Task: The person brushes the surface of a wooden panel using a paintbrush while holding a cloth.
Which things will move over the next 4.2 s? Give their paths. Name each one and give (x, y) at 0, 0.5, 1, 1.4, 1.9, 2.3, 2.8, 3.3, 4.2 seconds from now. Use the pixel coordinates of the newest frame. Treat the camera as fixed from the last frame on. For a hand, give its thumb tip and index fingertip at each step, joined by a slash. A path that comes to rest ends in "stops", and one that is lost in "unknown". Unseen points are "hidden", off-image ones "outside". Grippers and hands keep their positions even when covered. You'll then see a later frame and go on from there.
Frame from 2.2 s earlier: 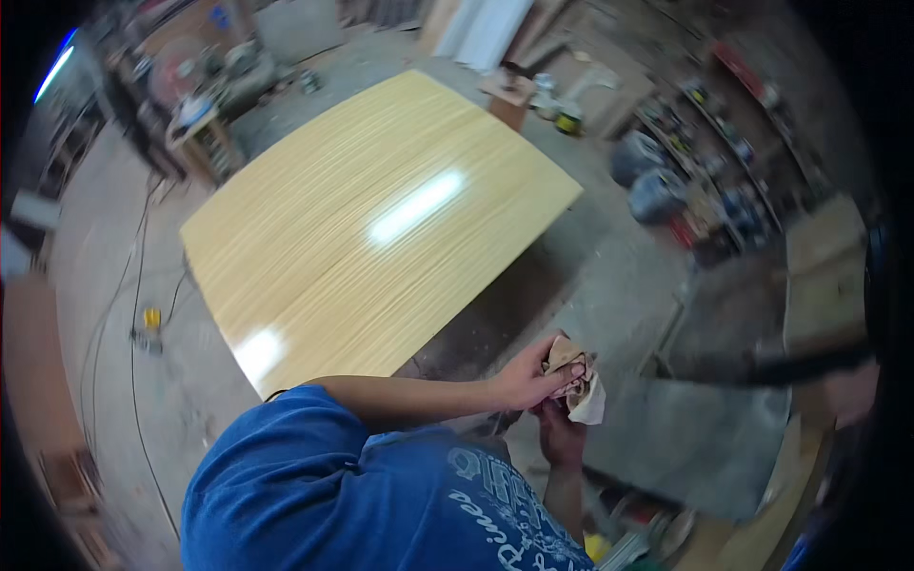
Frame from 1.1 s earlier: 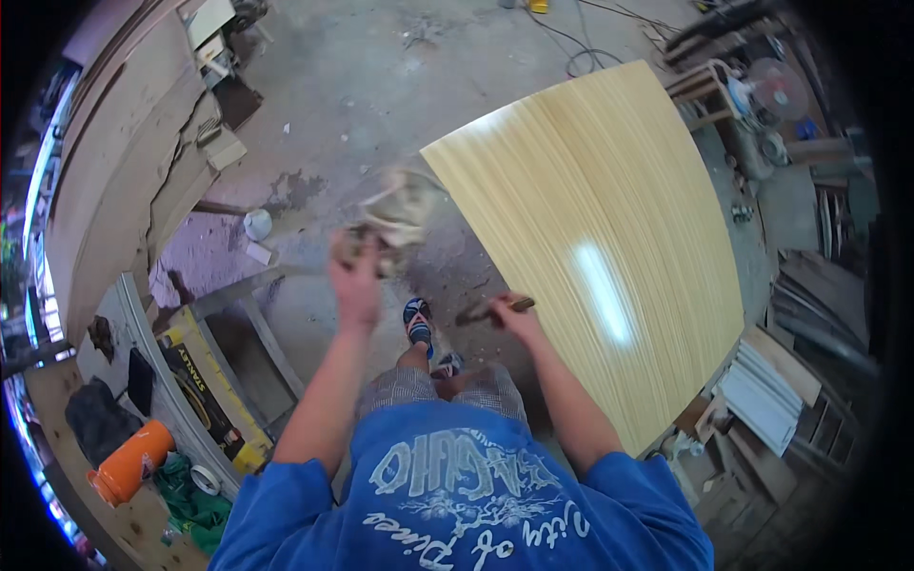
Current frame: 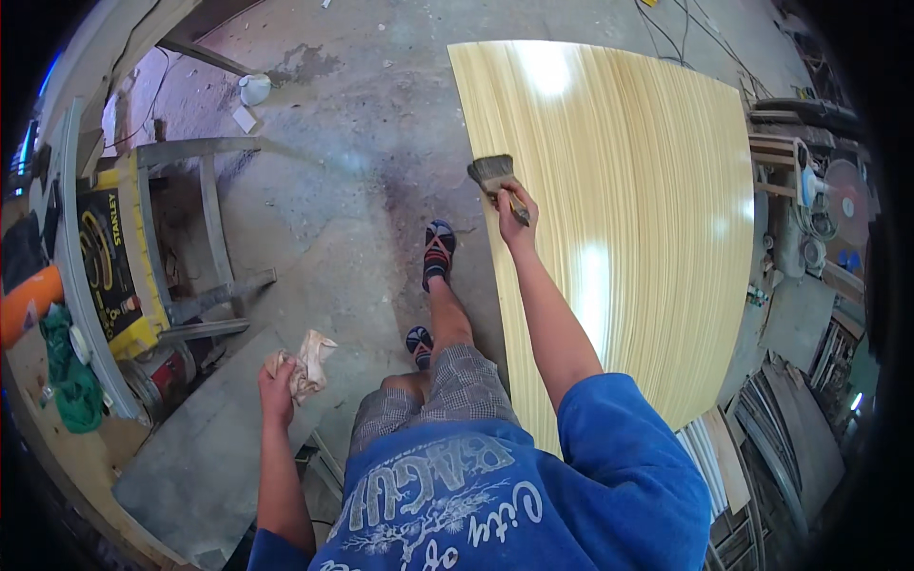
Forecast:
wide paintbrush with wooden handle: (501, 187) (522, 323) (527, 415) (529, 459) (530, 489) (529, 501) (544, 483) (548, 441) (543, 231)
crumpled beige cloth: (304, 365) (330, 433) (372, 473) (393, 495) (395, 510) (397, 517) (401, 511) (376, 491) (297, 398)
left hand: (291, 360)/(291, 356) (320, 427)/(320, 424) (365, 470)/(364, 468) (386, 493)/(384, 491) (390, 507)/(388, 504) (392, 515)/(390, 511) (396, 509)/(394, 506) (372, 489)/(371, 486) (288, 390)/(289, 388)
right hand: (503, 191)/(502, 186) (525, 330)/(525, 321) (527, 421)/(529, 413) (528, 465)/(531, 457) (529, 494)/(532, 487) (531, 500)/(533, 496) (543, 480)/(553, 478) (549, 434)/(557, 436) (541, 212)/(550, 225)

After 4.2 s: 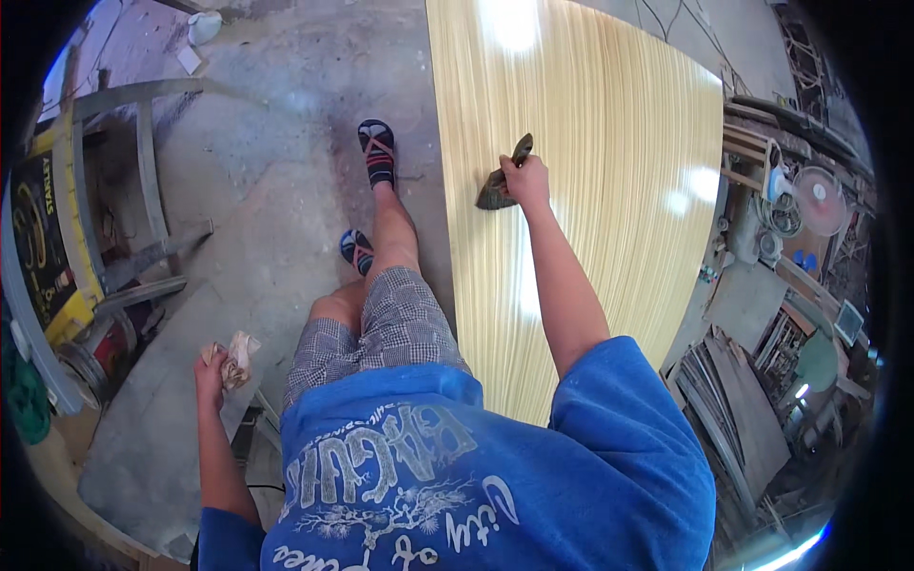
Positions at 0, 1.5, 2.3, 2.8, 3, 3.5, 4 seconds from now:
wide paintbrush with wooden handle: (504, 176) (536, 6) (535, 274) (523, 363) (518, 389) (511, 431) (501, 462)
crumpled beige cloth: (233, 360) (226, 277) (254, 378) (290, 404) (315, 428) (328, 445) (375, 470)
left hand: (224, 352)/(224, 349) (217, 269)/(217, 270) (252, 373)/(247, 364) (288, 400)/(284, 392) (313, 425)/(306, 417) (325, 441)/(319, 435) (365, 471)/(367, 466)
right hand: (505, 155)/(512, 170) (548, 1)/(544, 1) (542, 279)/(540, 271) (527, 369)/(526, 361) (521, 394)/(520, 387) (512, 436)/(512, 430) (505, 465)/(508, 453)

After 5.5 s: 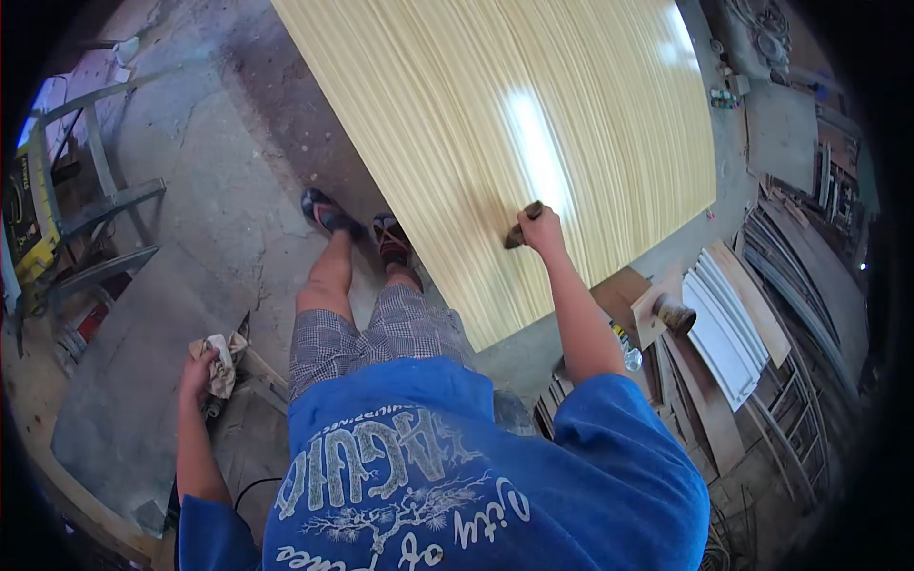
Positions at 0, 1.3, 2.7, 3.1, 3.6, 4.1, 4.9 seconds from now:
wide paintbrush with wooden handle: (523, 226) outside outside (480, 60) (464, 159) (518, 299) (501, 149)
crumpled beige cloth: (220, 363) (105, 188) (132, 209) (138, 235) (142, 265) (152, 271) (142, 262)
left hand: (216, 350)/(216, 344) (101, 182)/(108, 185) (126, 205)/(130, 204) (133, 230)/(137, 224) (138, 257)/(140, 253) (153, 265)/(154, 258) (141, 255)/(141, 247)
right hand: (521, 214)/(528, 218) outside outside (486, 55)/(488, 53) (473, 161)/(477, 151) (521, 294)/(524, 287) (499, 132)/(510, 141)

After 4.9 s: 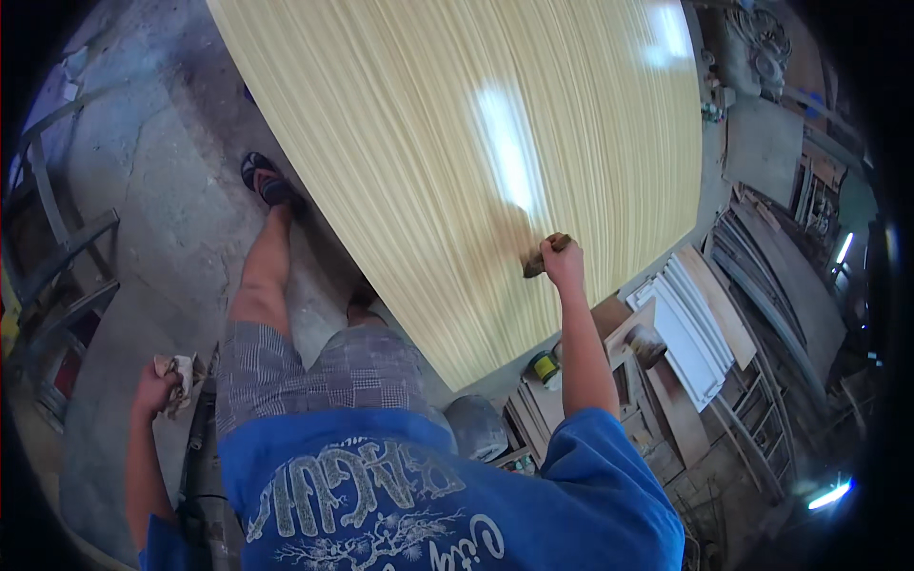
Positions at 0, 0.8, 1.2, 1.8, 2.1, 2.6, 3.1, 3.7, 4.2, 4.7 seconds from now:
wide paintbrush with wooden handle: (544, 256) outside hidden hidden outside outside (553, 144) (577, 302) (580, 371) (587, 329)
crumpled beige cloth: (177, 383) (133, 347) (120, 299) (102, 212) (109, 146) (85, 122) (125, 195) (169, 299) hidden hidden
left hand: (177, 378)/(169, 363) (126, 346)/(127, 335) (116, 293)/(120, 287) (100, 207)/(105, 205) (114, 135)/(120, 135) (93, 114)/(94, 114) (138, 172)/(134, 176) (188, 293)/(179, 287) (219, 369)/(214, 347) (223, 356)/(211, 334)
right hand: (545, 241)/(550, 246) outside unknown

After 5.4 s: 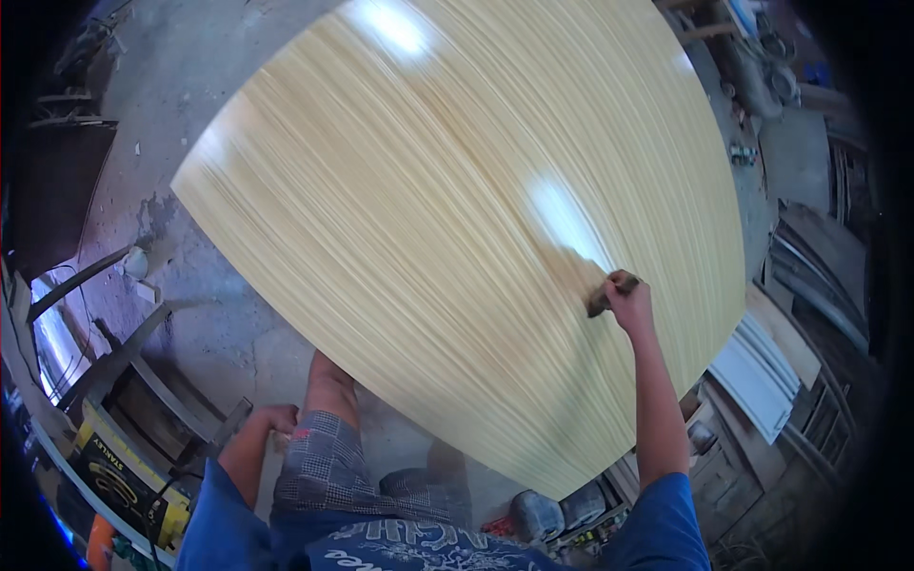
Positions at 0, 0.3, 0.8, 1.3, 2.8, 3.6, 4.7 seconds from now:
wide paintbrush with wooden handle: (610, 293) (519, 112) outside outside (659, 398) (660, 467) (589, 521)
crumpled beige cloth: hidden hidden hidden (295, 379) (348, 455) (468, 506) outside
left hand: (306, 438)/(305, 427) (318, 452)/(318, 437) (327, 442)/(327, 436) (301, 377)/(294, 370) (359, 437)/(344, 435) (465, 507)/(464, 492) outside
right hand: (611, 281)/(612, 282) (508, 98)/(524, 102) outside outside (664, 402)/(667, 390) (662, 476)/(672, 461) (597, 522)/(603, 509)

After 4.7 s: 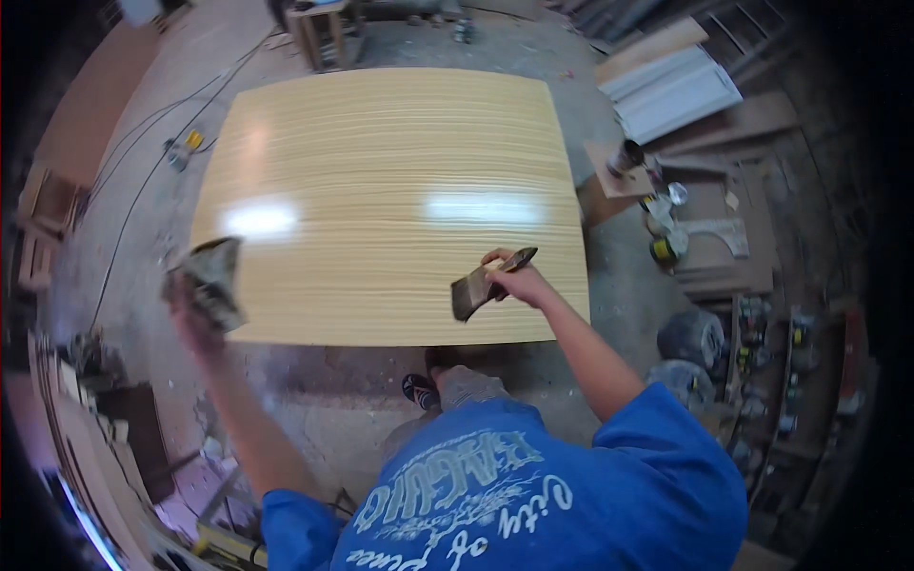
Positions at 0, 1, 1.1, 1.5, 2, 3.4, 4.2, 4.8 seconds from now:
wide paintbrush with wooden handle: (488, 284) (550, 184) (534, 181) (427, 180) (281, 183) (301, 163) (451, 170) (581, 186)
crumpled beige cloth: (208, 283) (268, 440) (266, 445) (247, 444) (264, 464) (270, 448) (301, 451) (371, 471)
left hand: (179, 276)/(186, 265) (274, 439)/(269, 436) (273, 443)/(269, 441) (255, 439)/(255, 441) (265, 454)/(267, 455) (270, 440)/(272, 440) (310, 444)/(312, 445) (382, 458)/(376, 461)
right hand: (489, 276)/(485, 265) (547, 186)/(552, 184) (532, 182)/(536, 181) (423, 177)/(427, 178) (274, 182)/(281, 179) (298, 158)/(302, 153) (451, 167)/(456, 165) (582, 182)/(588, 181)

